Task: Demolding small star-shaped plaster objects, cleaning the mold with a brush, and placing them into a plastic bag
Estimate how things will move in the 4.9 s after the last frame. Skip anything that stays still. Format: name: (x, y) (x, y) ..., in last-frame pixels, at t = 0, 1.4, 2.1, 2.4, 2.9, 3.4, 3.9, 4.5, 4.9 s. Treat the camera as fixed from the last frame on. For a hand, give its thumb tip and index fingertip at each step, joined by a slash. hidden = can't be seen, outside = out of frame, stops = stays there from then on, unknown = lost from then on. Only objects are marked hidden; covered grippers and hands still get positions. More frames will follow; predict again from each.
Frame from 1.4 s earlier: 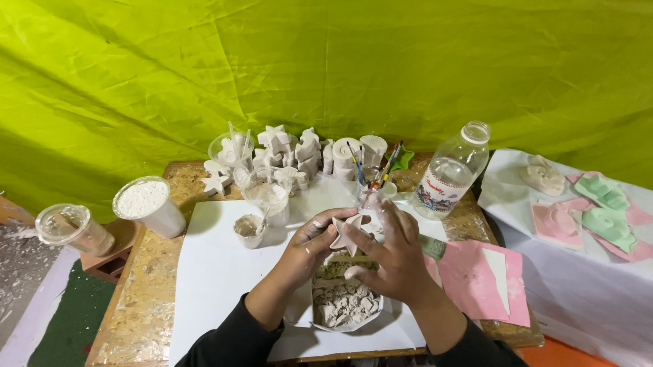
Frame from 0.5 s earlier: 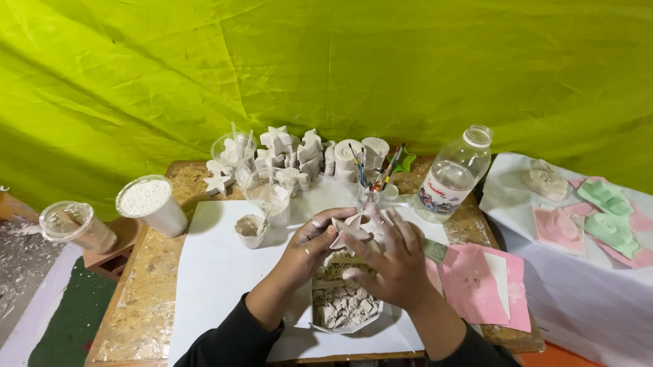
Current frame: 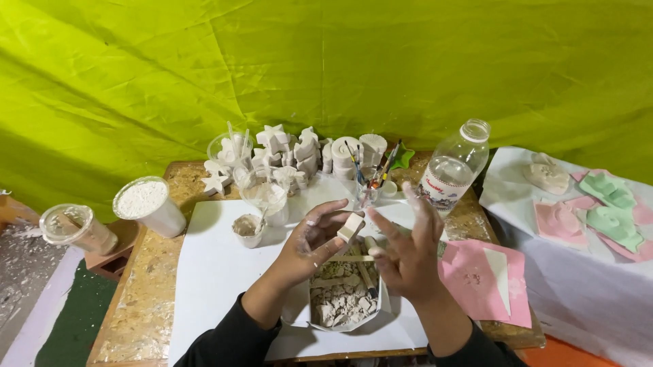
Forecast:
white plaster star: (350, 227) (358, 244) (341, 228) (345, 230) (342, 224) (337, 224) (355, 255) (356, 254) (353, 249)
left hand: (343, 242)/(344, 202) (356, 264)/(352, 226) (341, 249)/(332, 211) (332, 251)/(334, 215) (340, 243)/(329, 207) (338, 243)/(322, 207) (348, 274)/(350, 233) (344, 271)/(350, 231) (344, 268)/(349, 228)
right hand: (379, 253)/(370, 213) (371, 250)/(372, 233) (368, 258)/(364, 238) (354, 281)/(351, 246) (369, 275)/(367, 255) (374, 243)/(362, 233) (380, 245)/(360, 235) (389, 244)/(376, 254) (386, 241)/(365, 229)

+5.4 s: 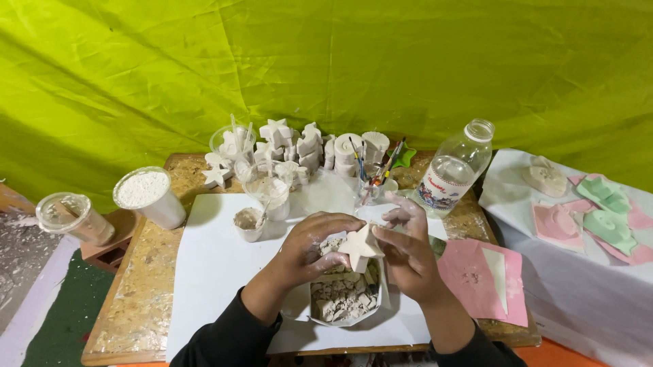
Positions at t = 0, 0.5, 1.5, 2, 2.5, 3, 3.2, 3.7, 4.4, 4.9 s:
white plaster star: (360, 247) (353, 223) (374, 224) (374, 230) (389, 224) (387, 228) (390, 228) (396, 224) (391, 226) (386, 231)
clear plastic bag: (331, 191) (331, 191) (331, 191) (331, 191) (331, 191) (334, 193) (335, 196) (333, 169) (335, 175) (341, 197)
left hand: (353, 262)/(358, 224) (352, 239)/(343, 207) (351, 247)/(345, 211) (343, 227)/(341, 219) (335, 219)/(336, 208) (342, 225)/(333, 222) (333, 212)/(332, 203) (312, 201)/(312, 185) (319, 207)/(315, 209) (323, 208)/(332, 211)
right hand: (385, 242)/(373, 236) (391, 237)/(389, 206) (389, 234)/(379, 223) (393, 238)/(382, 228) (407, 233)/(397, 225) (404, 238)/(395, 229) (405, 239)/(395, 229) (414, 233)/(405, 216) (407, 232)/(398, 199) (402, 239)/(396, 215)

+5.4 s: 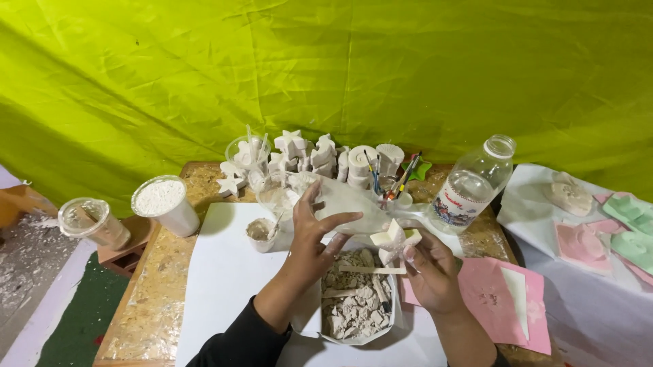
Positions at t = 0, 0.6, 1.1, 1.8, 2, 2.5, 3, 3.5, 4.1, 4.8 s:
white plaster star: (395, 243) (405, 235) (397, 231) (386, 240) (386, 239) (393, 240) (404, 238) (388, 239) (377, 244) (365, 225)
clear plastic bag: (345, 204) (360, 231) (362, 235) (364, 243) (362, 241) (360, 236) (361, 245) (360, 242) (359, 252) (349, 248)
left hand: (348, 233)/(358, 217) (351, 237)/(340, 231) (350, 238)/(341, 235) (353, 235)/(355, 235) (353, 238)/(349, 233) (356, 239)/(346, 233) (358, 244)/(346, 236) (352, 237)/(345, 232) (351, 232)/(358, 232) (342, 222)/(347, 219)
right hand: (410, 251)/(404, 225) (416, 249)/(412, 223) (401, 248)/(405, 226) (393, 253)/(401, 225) (394, 253)/(399, 224) (406, 248)/(404, 219) (417, 238)/(411, 216) (397, 253)/(399, 225) (385, 260)/(382, 230) (364, 235)/(352, 213)

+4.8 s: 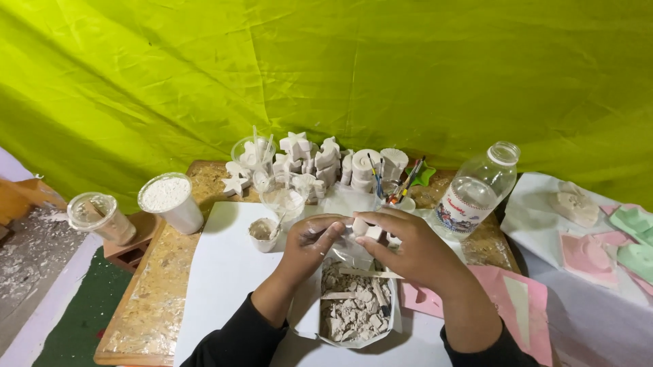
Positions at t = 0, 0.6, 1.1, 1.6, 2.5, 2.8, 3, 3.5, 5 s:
white plaster star: (367, 229) (357, 234) (357, 233) (350, 229) (353, 233) (355, 233) (362, 242) (366, 245) (356, 245)
clear plastic bag: (350, 252) (351, 257) (355, 264) (355, 261) (363, 266) (365, 260) (370, 259) (372, 251) (360, 241)
left hand: (344, 226)/(349, 223) (344, 227)/(338, 226) (334, 215)/(334, 219) (321, 210)/(321, 214) (327, 217)/(325, 221) (326, 220)/(325, 223) (329, 221)/(332, 215) (346, 228)/(346, 230) (349, 222)/(350, 225)
right hand: (366, 240)/(355, 217) (367, 242)/(361, 239) (361, 243)/(364, 212) (369, 234)/(367, 225) (381, 219)/(379, 219) (388, 221)/(385, 220) (395, 216)/(391, 215) (400, 211)/(398, 208) (390, 201)/(400, 187)

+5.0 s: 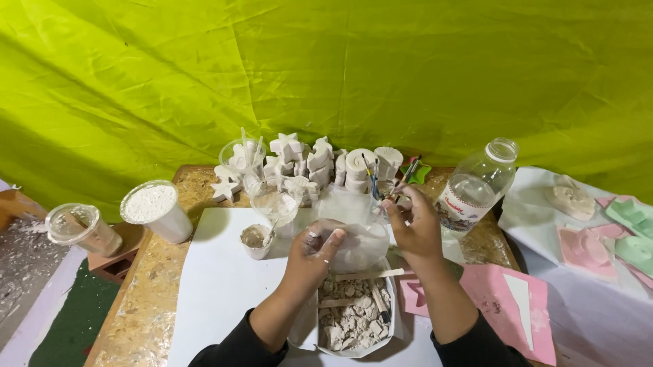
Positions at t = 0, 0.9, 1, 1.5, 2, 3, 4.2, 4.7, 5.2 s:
red paintbrush: (404, 180) (464, 216) (470, 220) (445, 266) (381, 243) (373, 244) (367, 238) stops
left hand: (346, 226)/(347, 229) (344, 236)/(356, 231) (344, 235)/(356, 231) (350, 240)/(359, 233) (346, 241)/(353, 235) (339, 228)/(346, 232) (333, 219)/(344, 221) stops
right hand: (387, 203)/(397, 187) (506, 213)/(508, 210) (507, 220)/(512, 212) (471, 274)/(483, 262) (387, 237)/(392, 229) (414, 209)/(411, 190) (384, 225)/(389, 205) (385, 223)/(386, 212) (383, 219)/(386, 205)

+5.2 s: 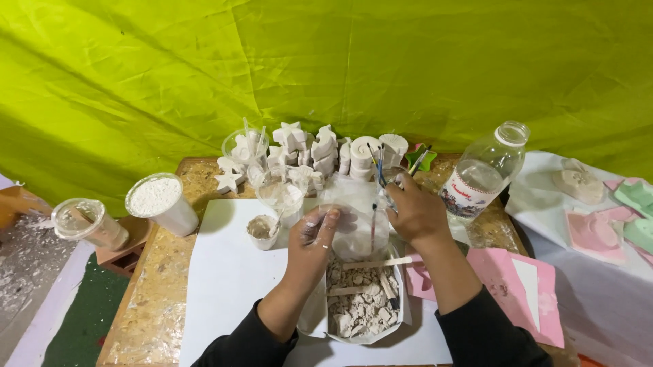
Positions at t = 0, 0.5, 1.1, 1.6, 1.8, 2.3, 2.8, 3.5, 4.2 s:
clear plastic bag: (359, 231) (360, 232) (364, 233) (360, 240) (359, 240) (362, 241) (366, 237) (360, 237) (348, 224)
red paintbrush: (372, 228) (370, 224) (370, 230) (369, 235) (368, 233) (369, 235) (366, 236) (360, 240) (354, 228)
left hand: (340, 209)/(350, 210) (336, 209)/(348, 212) (340, 214)/(352, 212) (351, 226)/(357, 213) (355, 220)/(359, 219) (353, 220)/(357, 215) (357, 229)/(351, 204) (341, 214)/(346, 208) (351, 218)/(348, 216)
right hand: (388, 209)/(391, 195) (386, 208)/(388, 186) (398, 189)/(404, 174) (383, 244)/(380, 217) (382, 235)/(374, 227) (385, 232)/(383, 216) (391, 218)/(388, 216) (383, 242)/(378, 226) (377, 240)/(371, 220)

